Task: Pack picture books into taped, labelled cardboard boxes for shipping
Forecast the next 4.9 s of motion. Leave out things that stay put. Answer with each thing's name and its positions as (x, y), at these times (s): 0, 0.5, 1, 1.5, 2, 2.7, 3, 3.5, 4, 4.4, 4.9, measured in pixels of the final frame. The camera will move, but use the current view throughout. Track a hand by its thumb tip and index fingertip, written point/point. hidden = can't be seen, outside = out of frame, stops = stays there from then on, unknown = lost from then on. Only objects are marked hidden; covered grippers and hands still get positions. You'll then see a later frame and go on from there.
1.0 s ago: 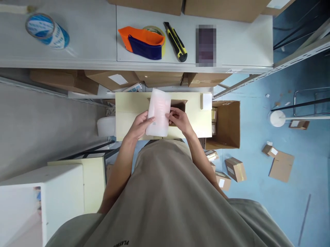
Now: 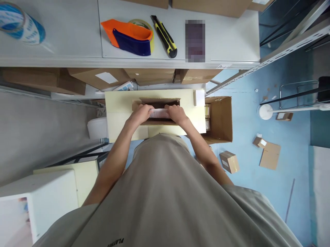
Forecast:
small brown cardboard box: (159, 114) (159, 114) (160, 111) (160, 113) (160, 109) (160, 109) (161, 113) (136, 122) (136, 122) (136, 122) (146, 113)
pink picture book in white foam wrap: (159, 113) (160, 112) (159, 106) (159, 106) (159, 106) hidden hidden hidden hidden hidden hidden
orange and blue tape dispenser: (128, 37) (128, 37) (128, 37) (128, 37) (128, 37) (128, 37) (128, 37) (127, 36) (142, 84) (150, 111) (153, 123)
left hand: (153, 112)/(156, 111) (156, 112)/(157, 108) (146, 116)/(149, 110) (143, 125)/(147, 120) (150, 112)/(145, 96) (146, 113)/(149, 109) (148, 120)/(152, 116) (124, 64)/(132, 60) (129, 107)/(132, 103) (146, 124)/(146, 121) (135, 117)/(143, 117)
right hand: (168, 111)/(166, 109) (170, 110)/(167, 110) (172, 116)/(169, 109) (175, 130)/(172, 117) (179, 112)/(180, 98) (177, 112)/(175, 107) (179, 115)/(177, 112) (136, 51)/(135, 34) (135, 94)/(142, 86) (144, 119)/(147, 115) (152, 131)/(158, 125)

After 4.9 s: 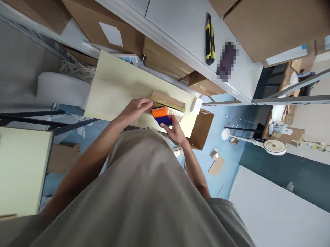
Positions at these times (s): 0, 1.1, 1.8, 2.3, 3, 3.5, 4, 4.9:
orange and blue tape dispenser: (162, 116) (185, 110) (181, 109) (181, 113) (192, 118) (195, 119) (188, 117) (189, 18)
left hand: (154, 104)/(155, 105) (142, 93)/(141, 97) (148, 99)/(147, 101) (146, 101)/(143, 99) (153, 103)/(150, 102) (155, 104)/(152, 103) (156, 104)/(153, 103) (205, 69)/(215, 30)
right hand: (161, 124)/(165, 120) (183, 113)/(192, 117) (178, 111)/(187, 115) (179, 115)/(185, 119) (196, 122)/(197, 123) (194, 122)/(199, 121) (188, 120)/(188, 121) (205, 36)/(200, 31)

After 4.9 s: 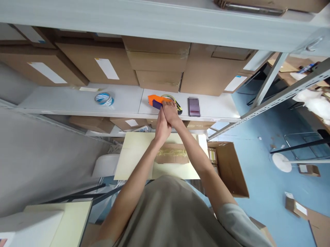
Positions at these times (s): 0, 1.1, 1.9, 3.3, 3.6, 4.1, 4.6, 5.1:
left hand: (172, 119)/(163, 105) (160, 154)/(160, 158) (157, 165)/(158, 156) (189, 159)/(188, 152) (196, 153)/(196, 147) (202, 145)/(199, 139) (201, 145)/(201, 137) (203, 146)/(201, 138)
right hand: (164, 107)/(163, 105) (187, 154)/(185, 153) (186, 163)/(186, 157) (203, 146)/(201, 146) (208, 135)/(205, 137) (207, 129)/(205, 131) stops

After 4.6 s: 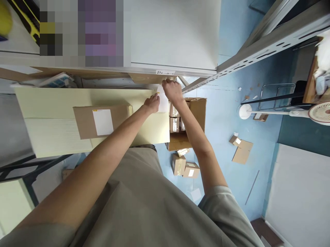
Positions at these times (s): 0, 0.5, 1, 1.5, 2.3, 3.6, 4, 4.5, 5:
white shipping label: (163, 98) (163, 97) (163, 92) (166, 94) (84, 140) outside (15, 156) (48, 145) (58, 145)
left hand: (158, 109)/(160, 97) (161, 111)/(161, 97) (162, 110)/(159, 97) (166, 112)/(161, 98) (47, 168)/(60, 164) unknown
right hand: (166, 85)/(164, 85) (168, 85)/(165, 86) (170, 83)/(167, 82) (170, 97)/(170, 97) (85, 136)/(97, 135) outside outside/(6, 172) (18, 176)/(32, 168) (83, 144)/(94, 143)

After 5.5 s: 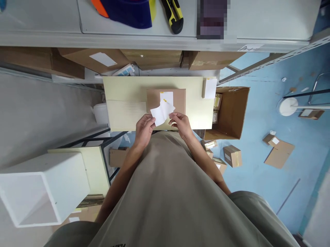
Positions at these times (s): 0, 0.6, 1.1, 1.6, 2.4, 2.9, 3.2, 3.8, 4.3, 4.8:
white shipping label: (162, 113) (161, 122) (165, 106) (165, 105) stops
left hand: (155, 118)/(152, 120) (157, 118)/(157, 117) (162, 101)/(161, 102) (161, 100)/(161, 101) (160, 100)/(161, 100) (160, 100)/(160, 100) (160, 100)/(160, 101) (160, 100)/(161, 101) (164, 100)/(161, 101) (159, 101)/(158, 92)
right hand: (169, 113)/(170, 117) (172, 126)/(170, 127) (170, 99)/(178, 102) (171, 98)/(175, 100) (171, 97)/(174, 99) (170, 97)/(174, 100) (171, 97)/(174, 99) (172, 98)/(174, 101) (173, 94)/(174, 97) (163, 106)/(163, 95)

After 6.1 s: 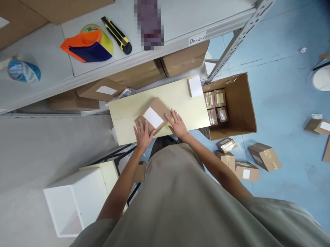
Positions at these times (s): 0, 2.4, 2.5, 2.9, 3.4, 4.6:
small brown cardboard box: (153, 117) hidden (216, 113) hidden hidden hidden
left hand: (155, 131)/(145, 121) (211, 111)/(211, 107) (208, 119)/(208, 116) (179, 138)/(177, 132) (109, 194)/(106, 188) (75, 213)/(84, 208)

